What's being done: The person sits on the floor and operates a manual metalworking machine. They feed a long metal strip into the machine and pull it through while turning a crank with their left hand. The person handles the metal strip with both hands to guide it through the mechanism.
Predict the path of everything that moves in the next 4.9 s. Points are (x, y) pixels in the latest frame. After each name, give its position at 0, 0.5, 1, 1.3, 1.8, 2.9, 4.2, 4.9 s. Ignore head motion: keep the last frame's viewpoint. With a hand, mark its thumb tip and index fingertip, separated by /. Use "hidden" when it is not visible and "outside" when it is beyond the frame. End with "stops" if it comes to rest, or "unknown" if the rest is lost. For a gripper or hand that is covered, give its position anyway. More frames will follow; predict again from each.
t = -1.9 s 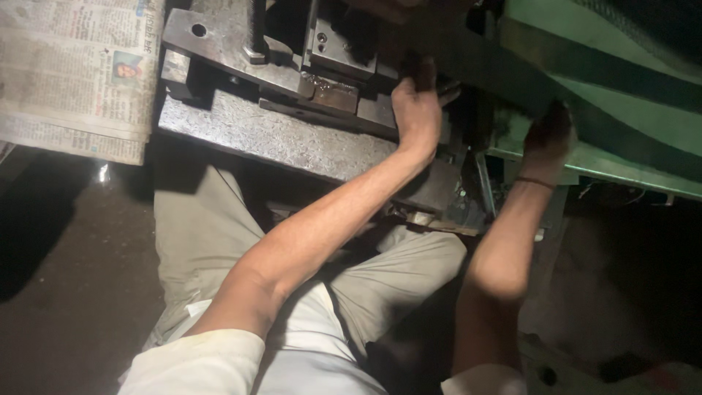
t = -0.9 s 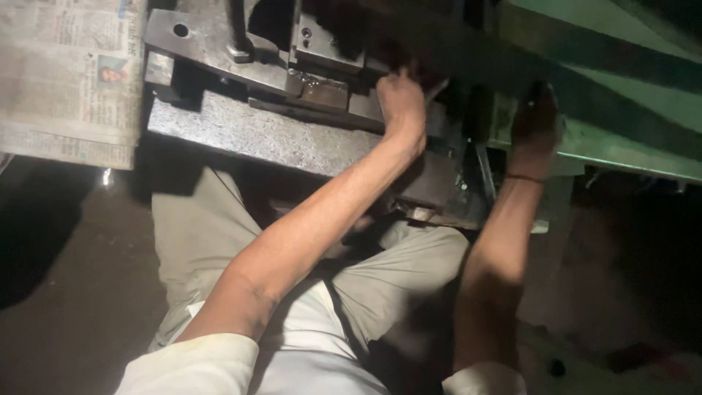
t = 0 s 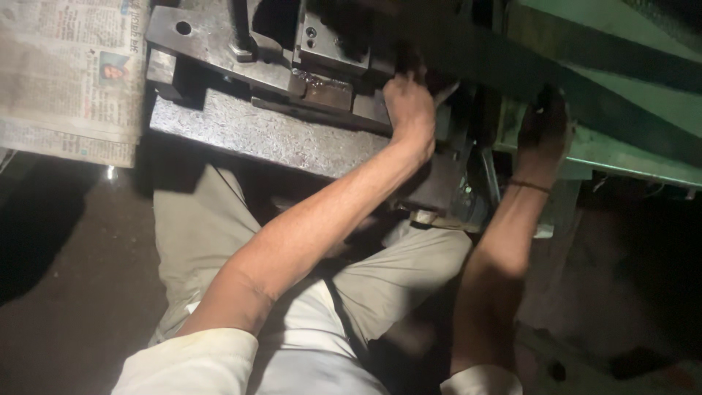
long dark metal strip: (537, 77) (544, 81) (496, 75) (515, 88) (554, 91) (547, 89) stops
left hand: (416, 75)/(431, 71) (405, 64)/(412, 93) (363, 81)/(373, 75) (375, 79)/(387, 70) (393, 76)/(400, 73) (399, 71)/(406, 92) (418, 84)/(424, 93) outside
right hand: (535, 103)/(547, 84) (539, 96)/(546, 83) (474, 102)/(504, 82) (488, 112)/(513, 91) (514, 105)/(534, 90) (531, 104)/(541, 89) (546, 116)/(554, 96) (562, 104)/(562, 88)

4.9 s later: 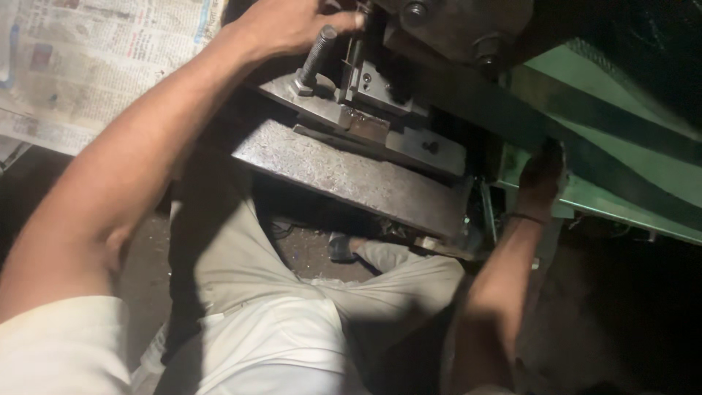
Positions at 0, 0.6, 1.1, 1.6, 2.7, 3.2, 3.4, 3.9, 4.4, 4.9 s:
long dark metal strip: (543, 134) (542, 126) (542, 118) (536, 122) (529, 123) (523, 126) (526, 124) (534, 105) stops
left hand: (355, 24)/outside (357, 23)/(335, 37) (357, 28)/(339, 43) (366, 27)/(354, 39) (363, 31)/(349, 17) (365, 32)/(359, 15) (360, 35)/(344, 19) (354, 33)/(342, 21) (374, 15)/(352, 25) (368, 20)/outside
right hand: (559, 147)/(560, 132) (526, 125)/(521, 122) (531, 124)/(523, 121) (527, 123)/(518, 120) (492, 121)/(512, 116) (508, 129)/(507, 126) (513, 133)/(502, 128) (528, 120)/(525, 111) (524, 121)/(519, 116) (508, 130)/(510, 119)

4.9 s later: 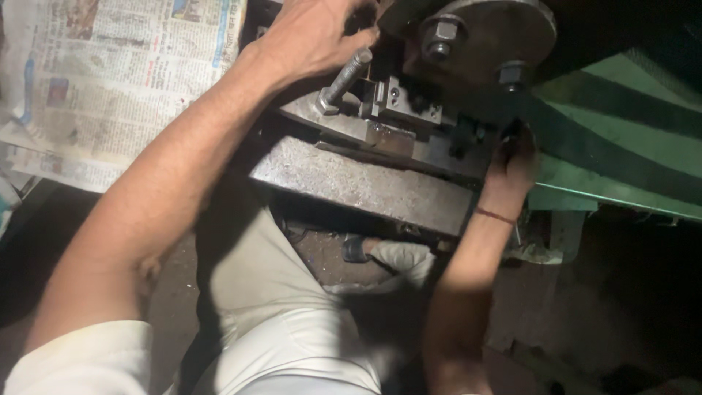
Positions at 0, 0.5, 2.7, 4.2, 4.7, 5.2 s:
long dark metal strip: (543, 118) (536, 124) (542, 118) (541, 110) (569, 115) (550, 130)
left hand: (371, 37)/(371, 8) (364, 45)/(363, 9) (356, 42)/(355, 24) (369, 48)/(346, 40) unknown
right hand: (517, 134)/(519, 123) (532, 136)/(529, 123) (535, 130)/(532, 120) (533, 127)/(531, 120) (563, 126)/(555, 114) (540, 136)/(533, 131)

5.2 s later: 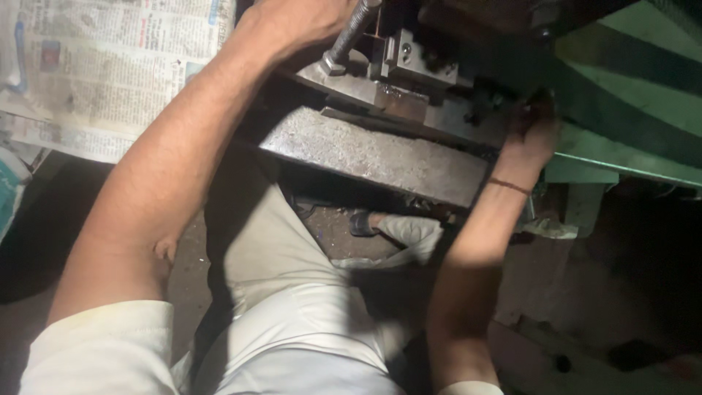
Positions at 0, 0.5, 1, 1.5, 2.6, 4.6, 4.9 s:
long dark metal strip: (559, 88) (545, 91) (545, 90) (551, 86) (551, 89) (530, 99) (533, 99)
left hand: (359, 11)/(338, 6) (352, 16)/(332, 9) (357, 12)/(338, 3) (357, 8)/outside (357, 14)/outside (350, 11)/outside (350, 11)/outside
right hand: (548, 100)/(541, 94) (542, 103)/(537, 91) (520, 101)/(522, 89) (544, 103)/(536, 92) (539, 100)/(535, 91) (496, 110)/(508, 99) (506, 102)/(509, 97)

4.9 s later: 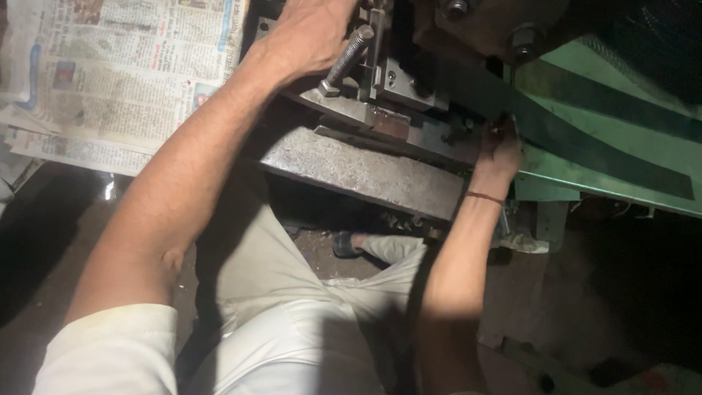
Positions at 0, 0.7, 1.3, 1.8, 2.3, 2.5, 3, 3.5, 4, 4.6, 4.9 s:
left hand: (357, 29)/(353, 3) (360, 28)/outside (360, 47)/(360, 4) (366, 36)/outside (365, 45)/outside (369, 36)/(349, 8) (366, 42)/(350, 11) (360, 24)/(356, 6) (366, 42)/(366, 7) (364, 38)/outside (367, 47)/(363, 4)
right hand: (500, 118)/(503, 113) (513, 125)/(508, 115) (527, 127)/(523, 113) (509, 124)/(507, 117) (524, 122)/(516, 113) (519, 120)/(514, 110) (518, 117)/(511, 115) (527, 123)/(526, 112) (537, 126)/(531, 112) (518, 128)/(517, 120) (522, 130)/(516, 122)

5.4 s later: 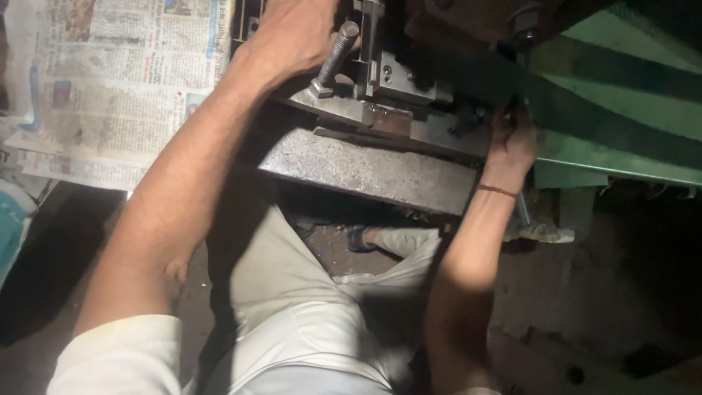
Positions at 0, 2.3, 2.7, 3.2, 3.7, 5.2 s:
left hand: (349, 31)/(327, 10) (341, 41)/(325, 6) (344, 37)/(321, 15) (342, 43)/(332, 3) (336, 41)/(321, 14) (341, 34)/(313, 18)
right hand: (521, 105)/(522, 98) (528, 107)/(527, 96) (499, 100)/(510, 91) (518, 103)/(516, 94) (538, 112)/(531, 98) (532, 101)/(528, 90)

